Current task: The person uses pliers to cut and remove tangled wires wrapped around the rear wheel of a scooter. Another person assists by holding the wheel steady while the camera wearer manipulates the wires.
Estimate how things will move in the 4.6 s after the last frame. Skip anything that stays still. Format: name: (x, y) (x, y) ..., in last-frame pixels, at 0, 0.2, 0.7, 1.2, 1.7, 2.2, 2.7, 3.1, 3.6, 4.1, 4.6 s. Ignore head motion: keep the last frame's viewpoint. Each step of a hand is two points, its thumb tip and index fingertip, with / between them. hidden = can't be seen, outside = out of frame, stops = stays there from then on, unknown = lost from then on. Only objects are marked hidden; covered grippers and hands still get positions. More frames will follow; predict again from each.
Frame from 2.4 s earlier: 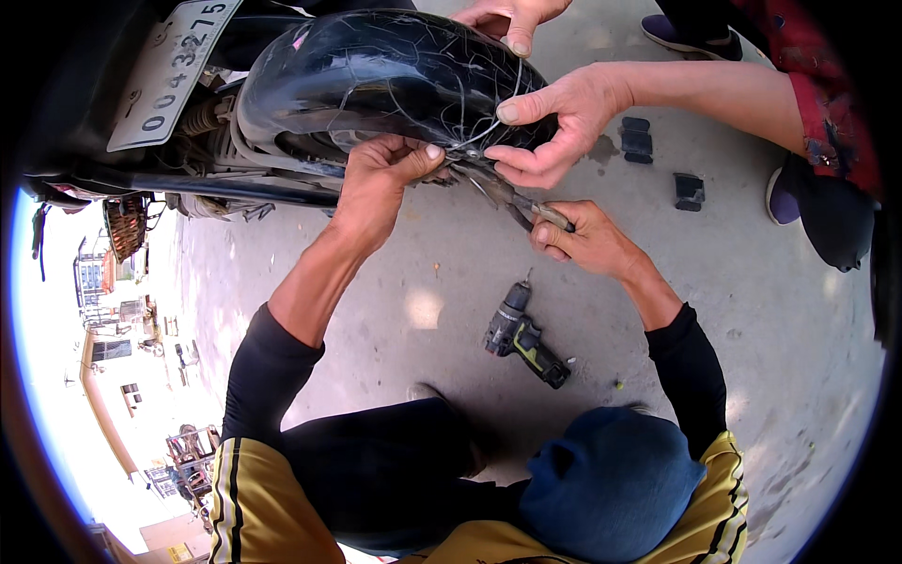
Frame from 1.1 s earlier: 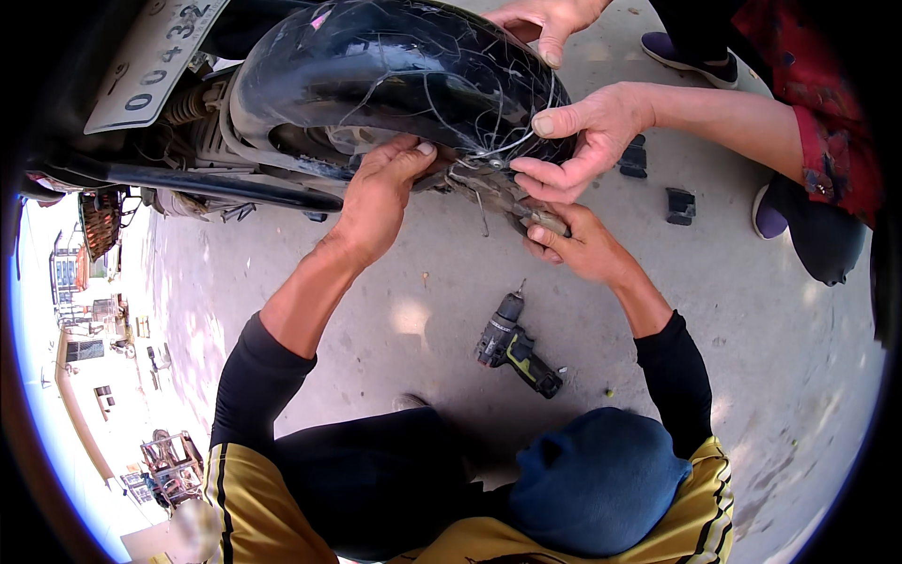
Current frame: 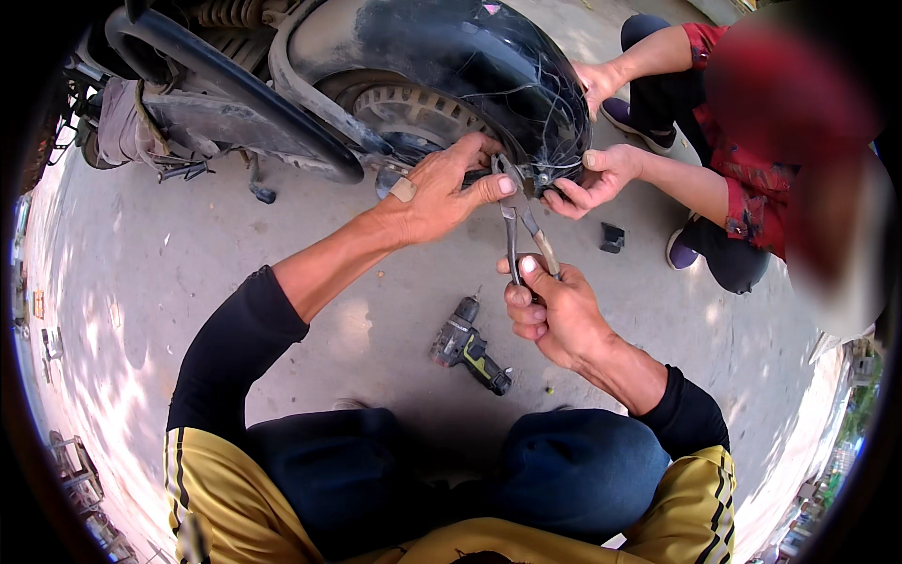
metal pliers: (519, 223) (524, 221) (514, 233) (514, 252) (509, 243) (498, 245) (492, 207) (485, 202) (488, 198) (495, 202) (502, 196)
thin metal wire: (533, 169) (538, 168) (534, 162) (528, 160) (520, 158) (509, 158) (516, 157) (520, 157) stops
left hand: (510, 188)/(493, 151) (509, 182)/(489, 147) (510, 189)/(498, 152) (498, 162)/(490, 158) (482, 137)/(482, 153) (471, 126)/(472, 144) (479, 128)/(475, 153) (483, 128)/(478, 156) (483, 128)/(483, 152) (486, 130)/(483, 156) (493, 126)/(490, 152)
right hand: (525, 258)/(501, 268) (527, 254)/(500, 265) (521, 266)/(502, 255) (520, 288)/(508, 273) (515, 282)/(511, 255) (494, 268)/(503, 229) (483, 241)/(511, 206) (468, 231)/(489, 195) (467, 231)/(500, 195) (475, 240)/(512, 202) (481, 229)/(507, 198)

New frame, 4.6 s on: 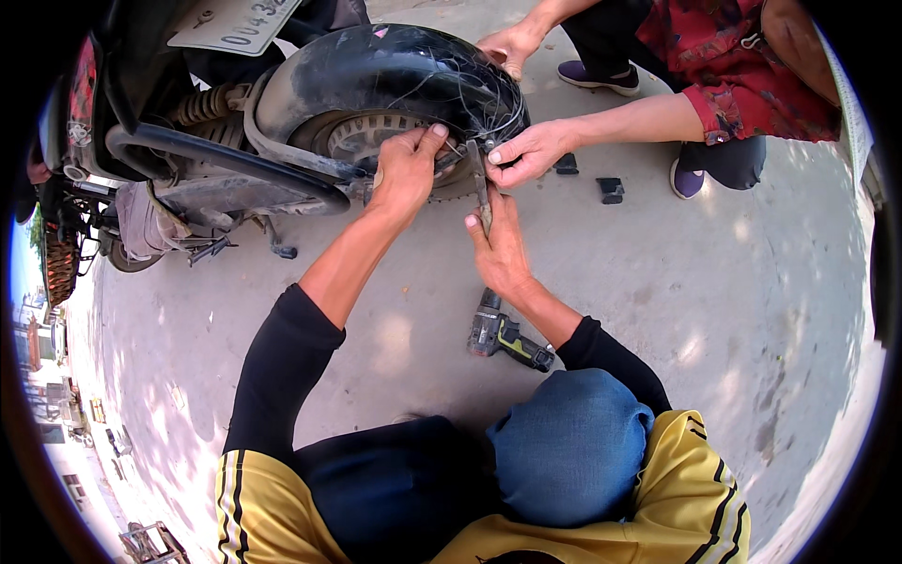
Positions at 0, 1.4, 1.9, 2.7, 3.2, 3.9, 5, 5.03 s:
metal pliers: (479, 183) (464, 182) (478, 221) (439, 188) (447, 175) (390, 138) (374, 151) (375, 149)
left hand: (441, 126)/(450, 148) (430, 136)/(440, 152) (452, 171)/(449, 157) (410, 229)/(381, 170) (433, 268)/(354, 150) (359, 127)/(333, 91) (325, 139)/(317, 124) (326, 140)/(317, 126)
right hand: (470, 219)/(485, 183) (457, 196)/(464, 175) (477, 249)/(454, 237) (451, 185)/(385, 190) (449, 172)/(385, 168) (424, 110)/(382, 119) (389, 116)/(384, 121) (389, 117)/(384, 121)

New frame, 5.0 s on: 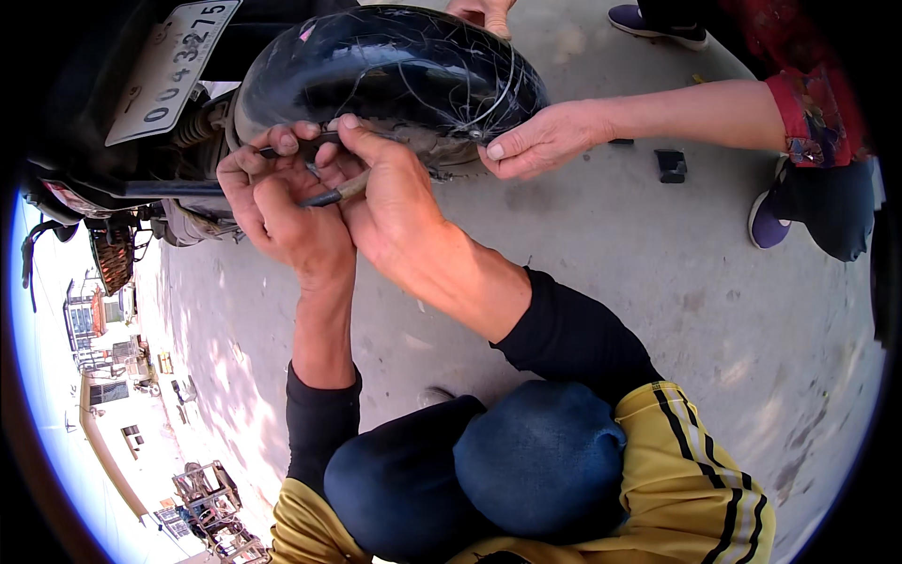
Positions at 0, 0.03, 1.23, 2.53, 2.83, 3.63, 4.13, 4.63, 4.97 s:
metal pliers: (335, 164) (336, 161) (435, 226) (546, 260) (506, 193) (468, 172) (476, 190) (461, 206) (458, 209)
left hand: (275, 167)/(265, 153) (275, 169)/(265, 155) (317, 184)/(346, 172) (457, 154)/(419, 121) (445, 165)/(411, 119) (438, 170)/(414, 150) (433, 165)/(418, 146) (434, 163)/(438, 135) (435, 162)/(444, 134)
right hand: (353, 116)/(345, 123) (352, 117)/(346, 124) (387, 242)/(364, 228) (525, 286)/(517, 268) (503, 212)/(491, 202) (490, 158)/(460, 178) (453, 208)/(459, 207) (433, 218)/(440, 227) (434, 210)/(433, 222)

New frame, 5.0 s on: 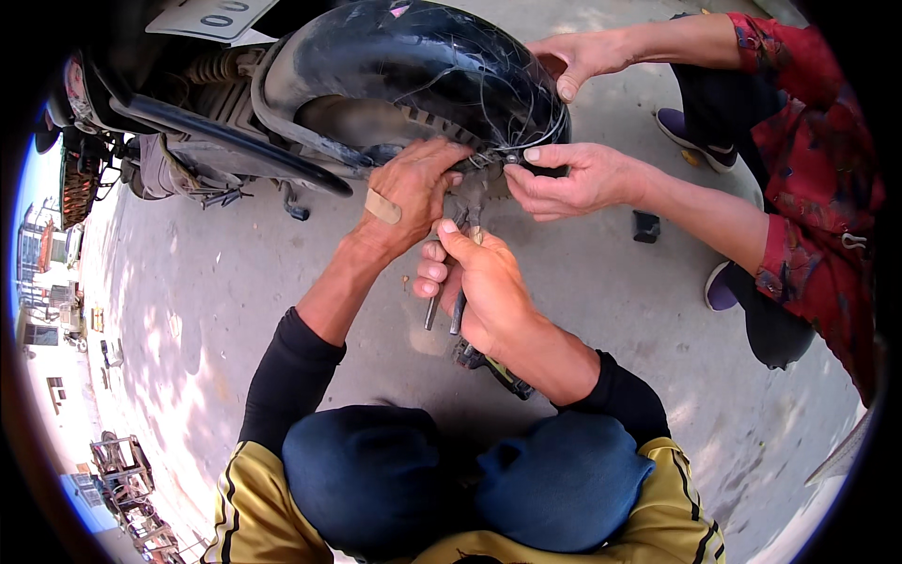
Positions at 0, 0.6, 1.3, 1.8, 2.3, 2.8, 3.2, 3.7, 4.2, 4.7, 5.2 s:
metal pliers: (467, 226) (496, 214) (495, 236) (477, 219) (534, 270) (535, 260) (496, 227) (503, 203) (496, 198) (499, 205) (498, 216)
left hand: (449, 176)/(466, 152) (473, 159)/(472, 161) (468, 164)/(473, 164) (471, 175)/(478, 142) (497, 193)/(481, 144) (485, 190)/(472, 141) (456, 181)/(463, 153) (449, 180)/(457, 159) (448, 181)/(455, 166) stops
right hand: (444, 221)/(438, 234) (497, 245)/(485, 240) (487, 260)/(484, 271) (462, 210)/(459, 223) (538, 277)/(511, 284) (514, 297)/(501, 285) (496, 257)/(485, 250) (510, 233)/(498, 218) (522, 207)/(509, 192) (500, 244)/(491, 241) (489, 264)/(483, 265)

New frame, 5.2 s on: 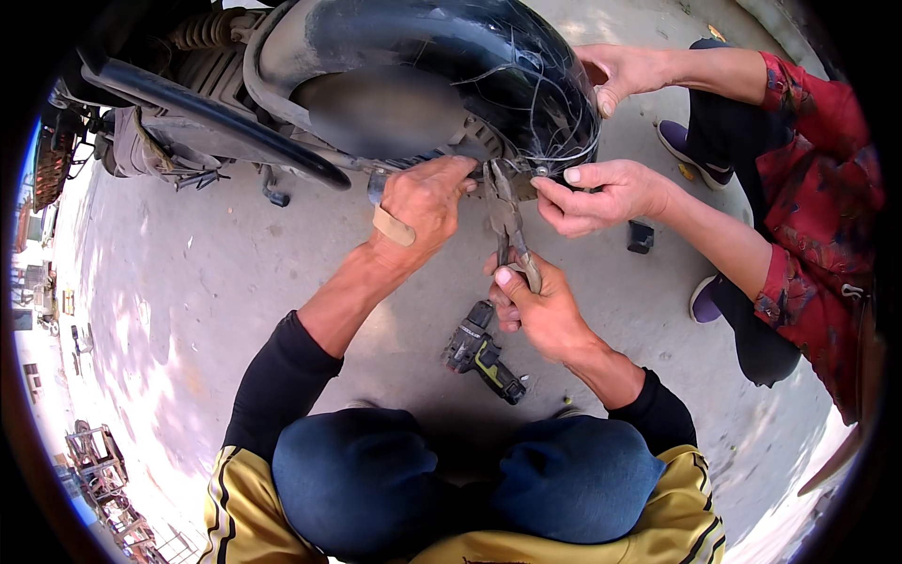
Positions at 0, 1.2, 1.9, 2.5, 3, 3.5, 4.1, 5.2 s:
metal pliers: (507, 223) (508, 226) (504, 214) (502, 202) (506, 205) (501, 206) (478, 193) (487, 198)
left hand: (458, 182)/(469, 167) (502, 195)/(473, 161) (485, 171)/(467, 163) (500, 200)/(459, 159) (501, 187)/(463, 166) (499, 191)/(477, 148) (488, 195)/(462, 145) (493, 195)/(478, 152)
right hand: (496, 272)/(488, 272) (504, 275)/(496, 238) (495, 252)/(511, 211) (490, 245)/(506, 203) (496, 245)/(497, 228) (488, 243)/(499, 203) (451, 234)/(466, 184) (463, 239)/(481, 193)

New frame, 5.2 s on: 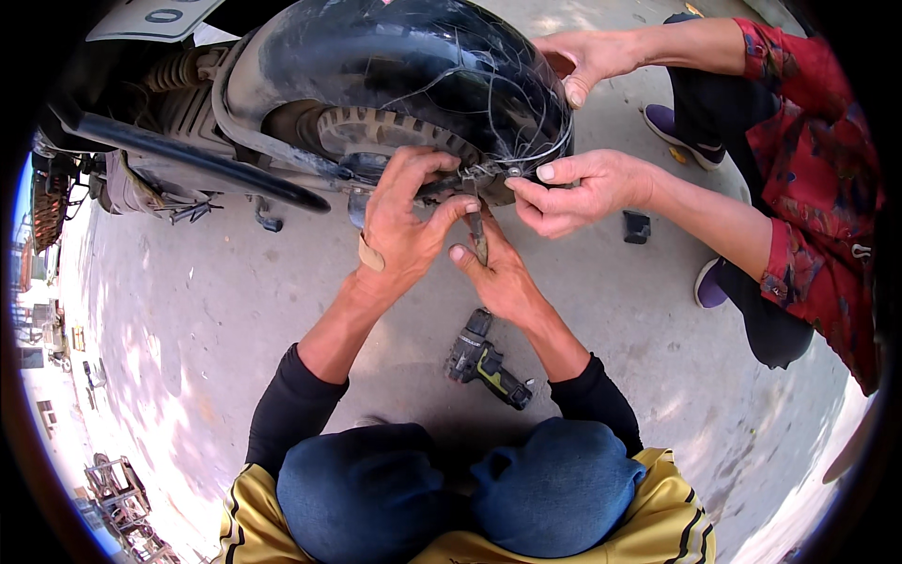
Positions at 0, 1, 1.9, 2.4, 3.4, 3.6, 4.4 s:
metal pliers: (469, 206) (445, 258) (417, 203) (415, 215) (414, 215) (408, 216) (367, 188)
thin metal wire: (493, 168) (495, 164) (479, 158) (480, 157) (472, 159) stops
left hand: (472, 203)/(452, 161) (410, 298)/(403, 279) (393, 293)/(357, 162) (350, 307)/(360, 197) (359, 263)/(379, 149) (350, 259)/(383, 145) (306, 204)/(373, 125)
right hand: (450, 250)/(466, 202) (431, 296)/(435, 286) (397, 199)/(378, 209) (397, 214)/(375, 213) (404, 198)/(390, 200) (403, 195)/(391, 199) (383, 166)/(373, 161)

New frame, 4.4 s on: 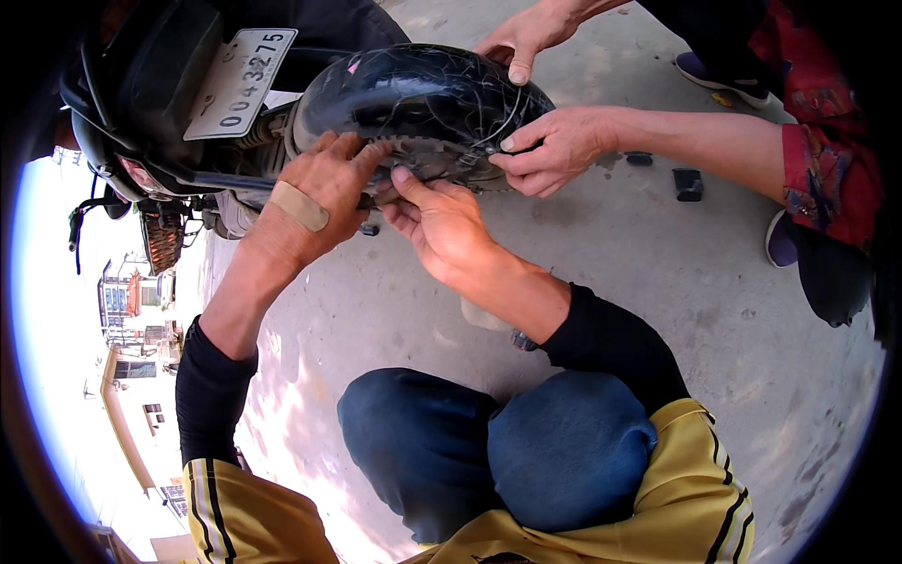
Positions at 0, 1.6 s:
metal pliers: (392, 186) (574, 320)
thin metal wire: (476, 149) (540, 134)
left hand: (354, 203)/(383, 145) (495, 161)/(492, 151)
right hand: (398, 169)/(394, 168) (566, 318)/(560, 324)

